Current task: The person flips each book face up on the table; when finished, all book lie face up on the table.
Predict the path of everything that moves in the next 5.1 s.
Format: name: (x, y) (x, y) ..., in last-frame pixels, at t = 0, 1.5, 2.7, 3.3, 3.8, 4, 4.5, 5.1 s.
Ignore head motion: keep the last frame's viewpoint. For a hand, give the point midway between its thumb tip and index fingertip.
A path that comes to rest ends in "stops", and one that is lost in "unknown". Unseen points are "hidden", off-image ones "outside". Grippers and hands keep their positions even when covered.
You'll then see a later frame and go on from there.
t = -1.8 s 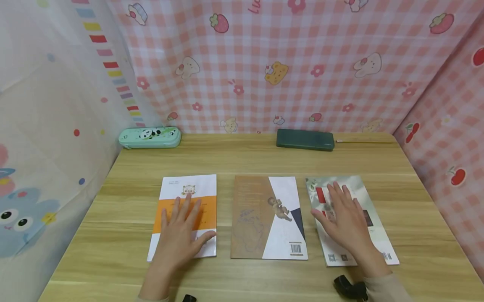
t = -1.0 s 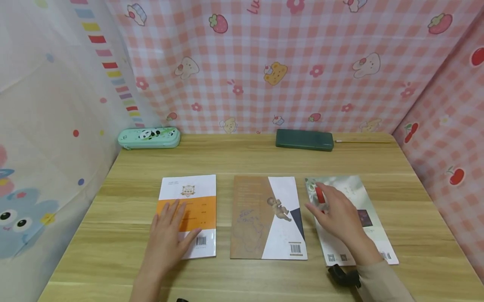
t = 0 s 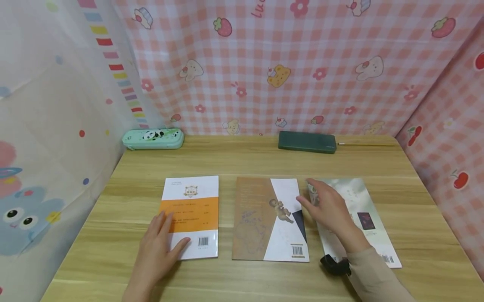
left hand: (183, 223) (177, 232) (167, 234) (163, 234) (163, 235) (163, 235) (165, 235) (167, 238)
right hand: (298, 187) (278, 183) (257, 177) (247, 177) (240, 176) (237, 177) (229, 178) (219, 177)

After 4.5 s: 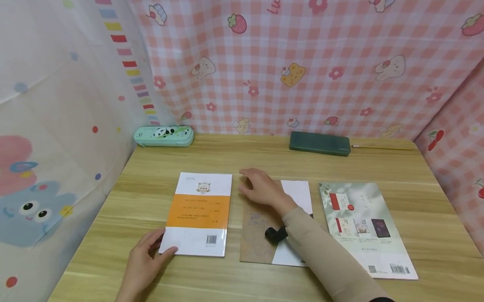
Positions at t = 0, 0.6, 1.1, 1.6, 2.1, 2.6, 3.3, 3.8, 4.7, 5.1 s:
orange and white illustrated book: (198, 213) (198, 213) (199, 213) (198, 214) (198, 214) (198, 212) (198, 207) (195, 197) (190, 194) (187, 199)
left hand: (174, 233) (176, 237) (175, 237) (173, 238) (173, 238) (174, 238) (170, 237) (166, 230) (161, 229) (149, 227)
right hand: (238, 178) (229, 177) (230, 177) (227, 181) (227, 180) (228, 179) (228, 168) (229, 155) (225, 148) (220, 155)

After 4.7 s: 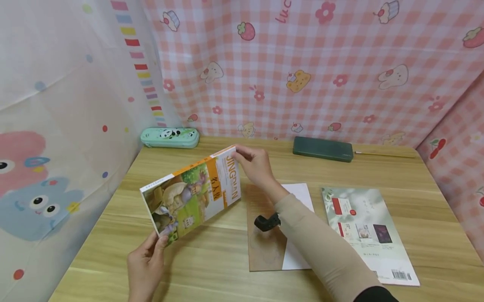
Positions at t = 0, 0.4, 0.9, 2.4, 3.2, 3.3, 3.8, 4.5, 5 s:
orange and white illustrated book: (195, 194) (192, 198) (193, 202) (196, 213) (197, 214) (198, 214) (203, 215) stops
left hand: (166, 227) (155, 225) (159, 225) (163, 201) (167, 210) (168, 211) (173, 222) (176, 228) (182, 222)
right hand: (231, 150) (226, 157) (219, 168) (228, 199) (233, 196) (233, 195) (237, 189) (233, 181) (238, 179)

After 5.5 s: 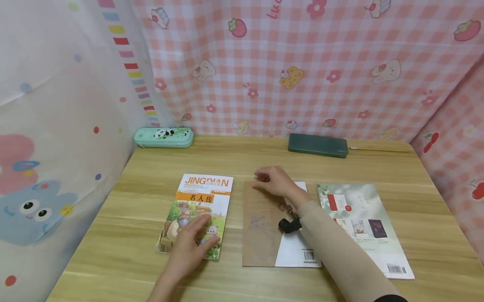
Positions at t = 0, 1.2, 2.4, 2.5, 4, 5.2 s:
brown and white Da Vinci art book: (278, 222) (278, 222) (279, 222) (279, 221) (280, 215) (281, 199)
left hand: (215, 224) (252, 243) (251, 238) (251, 238) (251, 237) (242, 229)
right hand: (251, 178) (289, 185) (298, 183) (297, 181) (310, 179) (311, 157)

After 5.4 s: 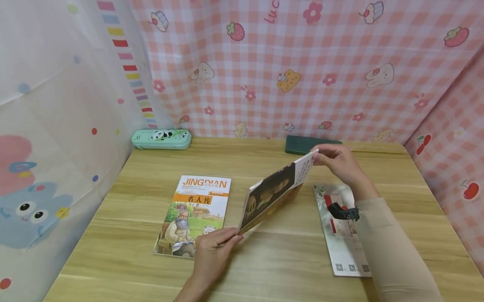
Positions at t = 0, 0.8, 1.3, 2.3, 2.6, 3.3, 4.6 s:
brown and white Da Vinci art book: (276, 192) (270, 198) (265, 203) (265, 211) (265, 211) (265, 212) (261, 215)
left hand: (241, 229) (243, 233) (239, 234) (234, 218) (229, 204) (228, 190) (222, 203)
right hand: (306, 154) (293, 155) (285, 163) (285, 179) (289, 191) (300, 207) (304, 209)

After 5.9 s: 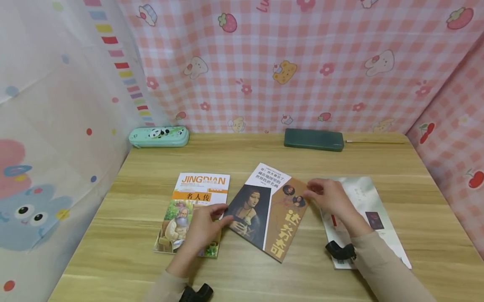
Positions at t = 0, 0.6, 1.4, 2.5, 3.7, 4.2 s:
left hand: (231, 209) (235, 215) (244, 217) (245, 223) (252, 223) (272, 217)
right hand: (301, 186) (300, 186) (293, 185) (290, 178) (294, 178) (316, 178)

